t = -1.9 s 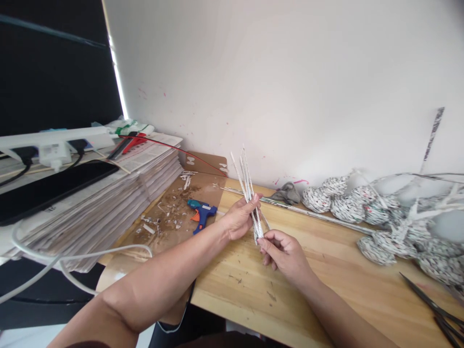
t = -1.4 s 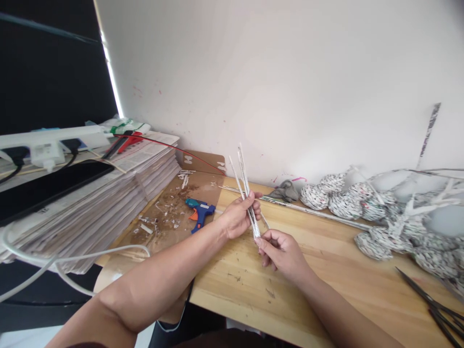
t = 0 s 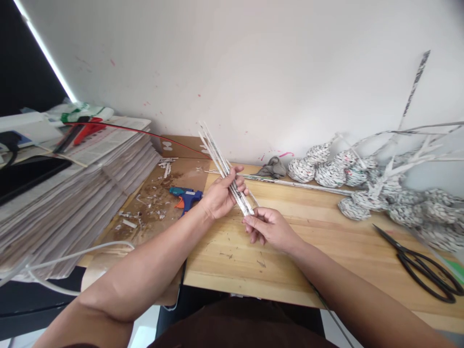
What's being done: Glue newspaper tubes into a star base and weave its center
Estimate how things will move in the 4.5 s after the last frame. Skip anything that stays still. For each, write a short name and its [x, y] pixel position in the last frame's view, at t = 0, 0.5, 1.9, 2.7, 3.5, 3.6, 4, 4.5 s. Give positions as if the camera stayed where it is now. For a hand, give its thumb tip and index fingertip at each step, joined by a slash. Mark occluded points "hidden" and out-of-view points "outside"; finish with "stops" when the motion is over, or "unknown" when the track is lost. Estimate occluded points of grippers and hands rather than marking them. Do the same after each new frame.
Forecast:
long newspaper tube with green print: [255, 202] [256, 204] [283, 249] [273, 238] [271, 235] [275, 233] [283, 218] [284, 196]
left hand: [236, 169]/[243, 169] [239, 172]/[247, 172] [234, 167]/[233, 177] [232, 168]/[236, 169] [229, 168]/[235, 168] [229, 167]/[235, 168] [232, 169]/[238, 170] [241, 174]/[247, 175]
right hand: [244, 217]/[247, 223] [244, 219]/[248, 222] [260, 211]/[265, 217] [252, 208]/[254, 216] [252, 216]/[247, 200] [254, 216]/[247, 201] [253, 214]/[247, 204] [254, 212]/[250, 211]

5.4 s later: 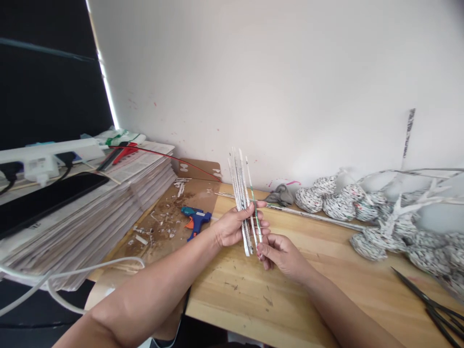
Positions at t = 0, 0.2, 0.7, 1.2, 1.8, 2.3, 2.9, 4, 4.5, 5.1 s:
right hand: [257, 245]/[260, 253] [257, 245]/[260, 253] [256, 244]/[260, 253] [256, 245]/[260, 254] [256, 246]/[260, 254] [256, 245]/[260, 254] [254, 252]/[258, 250] [259, 237]/[262, 242] [259, 238]/[263, 247] [258, 241]/[266, 252]

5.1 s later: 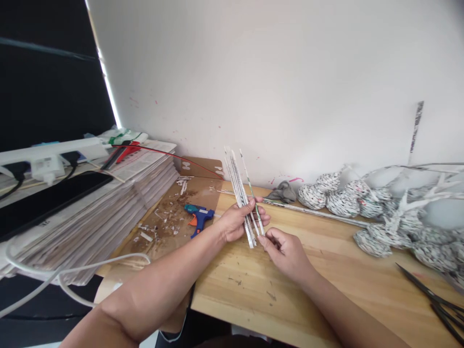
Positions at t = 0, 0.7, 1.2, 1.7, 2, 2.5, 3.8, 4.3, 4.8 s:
left hand: [256, 201]/[261, 201] [251, 197]/[256, 199] [248, 194]/[254, 195] [249, 196]/[254, 197] [250, 196]/[255, 198] [251, 197]/[257, 199] [259, 205]/[267, 204] [258, 204]/[267, 202] [255, 197]/[258, 203]
right hand: [261, 238]/[269, 249] [261, 239]/[264, 235] [261, 240]/[264, 235] [271, 233]/[270, 226] [270, 233]/[270, 230] [261, 235]/[263, 242] [258, 239]/[268, 246] [259, 238]/[264, 243] [261, 238]/[266, 235]

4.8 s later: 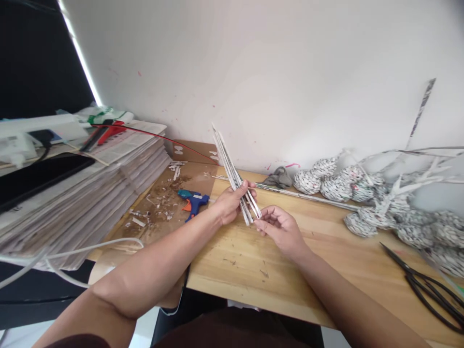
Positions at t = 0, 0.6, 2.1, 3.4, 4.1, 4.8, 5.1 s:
bundle of folded newspaper tubes: [234, 180] [240, 174] [242, 181] [242, 181] [245, 185] stops
long newspaper tube with green print: [244, 186] [249, 184] [251, 171] [257, 181] stops
left hand: [251, 181]/[254, 188] [256, 187]/[261, 193] [261, 194]/[262, 198] [264, 200]/[258, 201] [264, 202]/[260, 205] [263, 199]/[259, 201] [262, 197]/[264, 196]
right hand: [256, 221]/[260, 219] [255, 221]/[261, 225] [260, 214]/[260, 227] [258, 217]/[259, 226] [257, 220]/[262, 228] stops

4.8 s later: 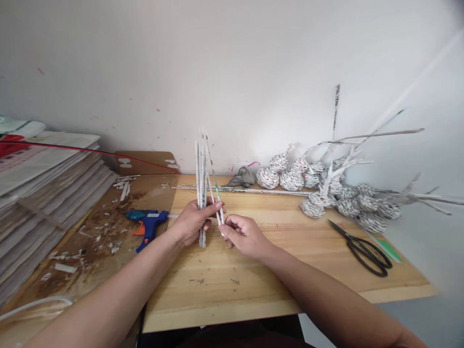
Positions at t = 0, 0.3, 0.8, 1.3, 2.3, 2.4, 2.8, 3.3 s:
bundle of folded newspaper tubes: [201, 191] [202, 193] [197, 192] [204, 189] [202, 187] [203, 188] [219, 186] [206, 182]
long newspaper tube with green print: [216, 186] [217, 186] [207, 188] [217, 189] [217, 189] [217, 189] [230, 189] [221, 189]
left hand: [224, 204]/[222, 206] [222, 203]/[226, 200] [218, 197]/[218, 201] [223, 202]/[223, 206] [221, 200]/[223, 204] [222, 201]/[223, 205] [232, 211]/[233, 213] [226, 204]/[229, 207]
right hand: [221, 227]/[227, 234] [221, 228]/[229, 234] [226, 220]/[227, 224] [229, 216]/[230, 223] [234, 210]/[232, 209] [234, 210]/[232, 209] [235, 214]/[237, 213] [236, 209]/[236, 208]

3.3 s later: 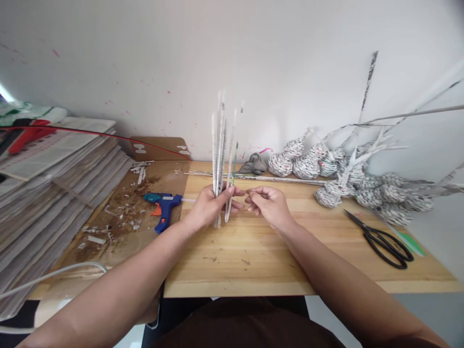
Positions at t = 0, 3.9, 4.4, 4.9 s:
bundle of folded newspaper tubes: [218, 166] [111, 142] [185, 165] [197, 176]
long newspaper tube with green print: [233, 174] [106, 131] [186, 160] hidden
left hand: [238, 189]/[240, 192] [173, 143]/[185, 149] [211, 167]/[219, 177] [213, 169]/[219, 184]
right hand: [248, 194]/[248, 194] [242, 195]/[246, 204] [240, 197]/[247, 210] [226, 222]/[228, 218]

